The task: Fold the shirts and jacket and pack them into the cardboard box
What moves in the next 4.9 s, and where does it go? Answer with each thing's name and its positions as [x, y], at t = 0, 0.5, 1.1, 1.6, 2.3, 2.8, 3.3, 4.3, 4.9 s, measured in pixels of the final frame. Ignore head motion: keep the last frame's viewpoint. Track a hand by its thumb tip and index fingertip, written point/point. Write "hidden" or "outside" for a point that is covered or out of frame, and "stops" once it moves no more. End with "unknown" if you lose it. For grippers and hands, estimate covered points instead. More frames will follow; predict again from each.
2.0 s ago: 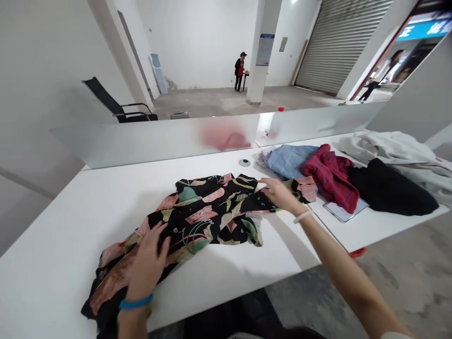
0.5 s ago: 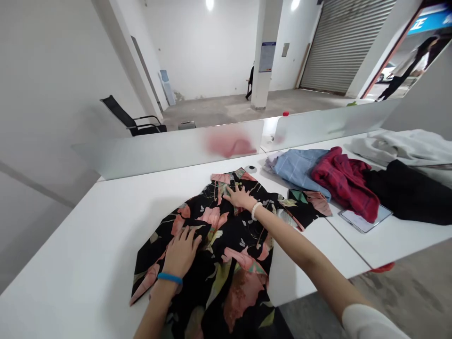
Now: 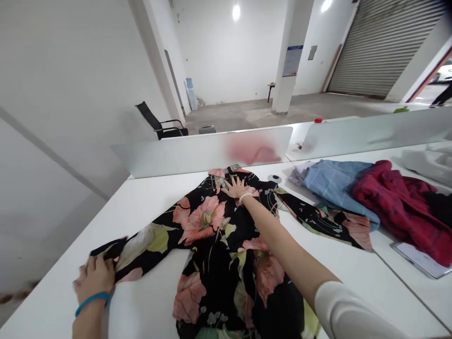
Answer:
black floral shirt: [230, 243] [225, 247] [225, 268] [231, 260] [223, 246] [220, 250] [220, 264] [214, 256] [218, 256]
left hand: [113, 256]/[111, 248] [216, 307]/[214, 276] outside/[176, 331] [236, 223]/[234, 211] [242, 235]/[240, 219] [245, 265]/[245, 246] outside unknown
right hand: [222, 189]/[226, 180] [254, 242]/[249, 225] [305, 303]/[302, 271] [347, 309]/[329, 282] [336, 230]/[331, 224] [377, 273]/[392, 275] [367, 215]/[367, 212] [246, 206]/[247, 205] [264, 219]/[260, 217]

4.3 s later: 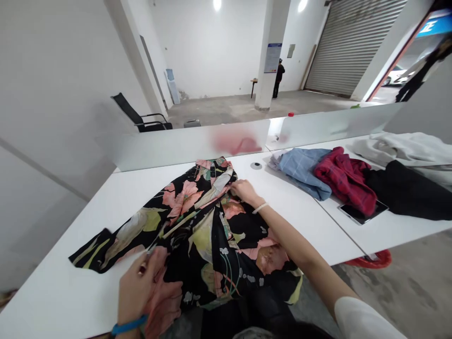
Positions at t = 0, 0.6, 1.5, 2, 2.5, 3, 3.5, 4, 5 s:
black floral shirt: [206, 231] [209, 227] [213, 234] [212, 229] [216, 236] [219, 233] [219, 231] [218, 230] [220, 220]
right hand: [232, 188]/[233, 188] [247, 197]/[244, 197] [216, 217]/[213, 204] [216, 262]/[210, 242] [226, 241]/[220, 225] [228, 278]/[226, 275] [261, 242]/[260, 230] [271, 236]/[265, 228] [254, 193]/[251, 185]

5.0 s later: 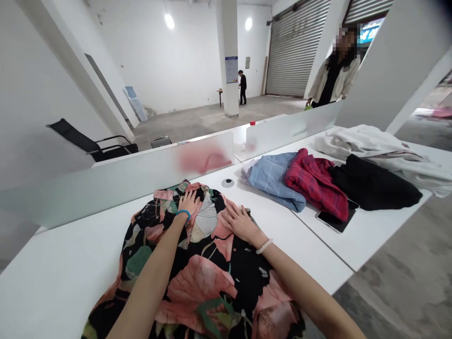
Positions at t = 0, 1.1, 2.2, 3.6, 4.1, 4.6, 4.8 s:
black floral shirt: [192, 268] [200, 273] [195, 287] [187, 296] [186, 287] [189, 275] [190, 274]
left hand: [198, 199]/[198, 194] [183, 199]/[184, 198] [145, 253]/[142, 239] [209, 224]/[208, 218] [225, 192]/[223, 186] [227, 186]/[226, 183] [231, 181]/[230, 179]
right hand: [227, 223]/[222, 212] [237, 225]/[235, 210] outside/[205, 319] [294, 300]/[280, 283] [305, 322]/[289, 299] [292, 269]/[285, 264] [250, 213]/[249, 202]

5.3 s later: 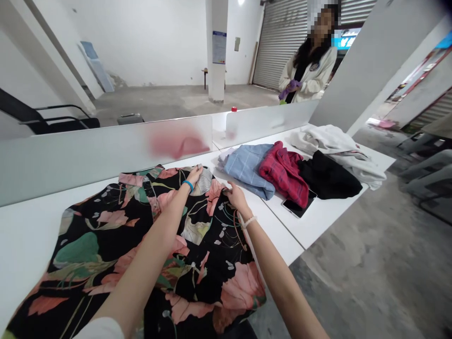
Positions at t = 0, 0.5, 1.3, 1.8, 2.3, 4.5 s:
black floral shirt: [155, 252] [157, 255] [163, 223] [152, 237] [153, 270] [149, 256]
right hand: [225, 191]/[224, 185] [227, 188]/[230, 182] [211, 289]/[206, 258] unknown

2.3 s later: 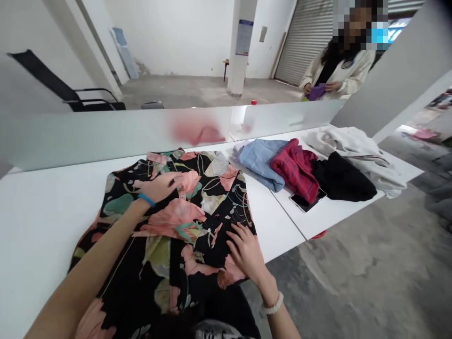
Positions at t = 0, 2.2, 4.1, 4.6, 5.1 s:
black floral shirt: [173, 231] [175, 215] [172, 226] [170, 233] [167, 233]
right hand: [227, 242]/[224, 232] [224, 210]/[221, 208] [166, 259]/[168, 252] [200, 249]/[199, 230] [205, 247]/[201, 230]

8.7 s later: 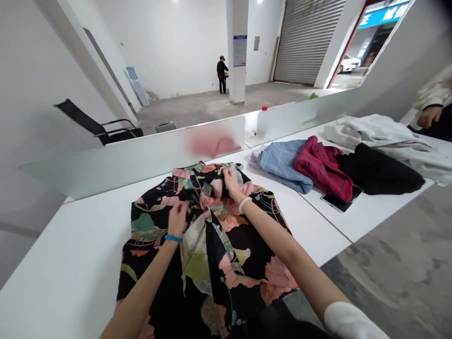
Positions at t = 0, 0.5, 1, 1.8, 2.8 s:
right hand: [219, 172]/[216, 178] [215, 152]/[213, 153] [236, 196]/[235, 185] [226, 209]/[222, 196] [247, 238]/[238, 223]

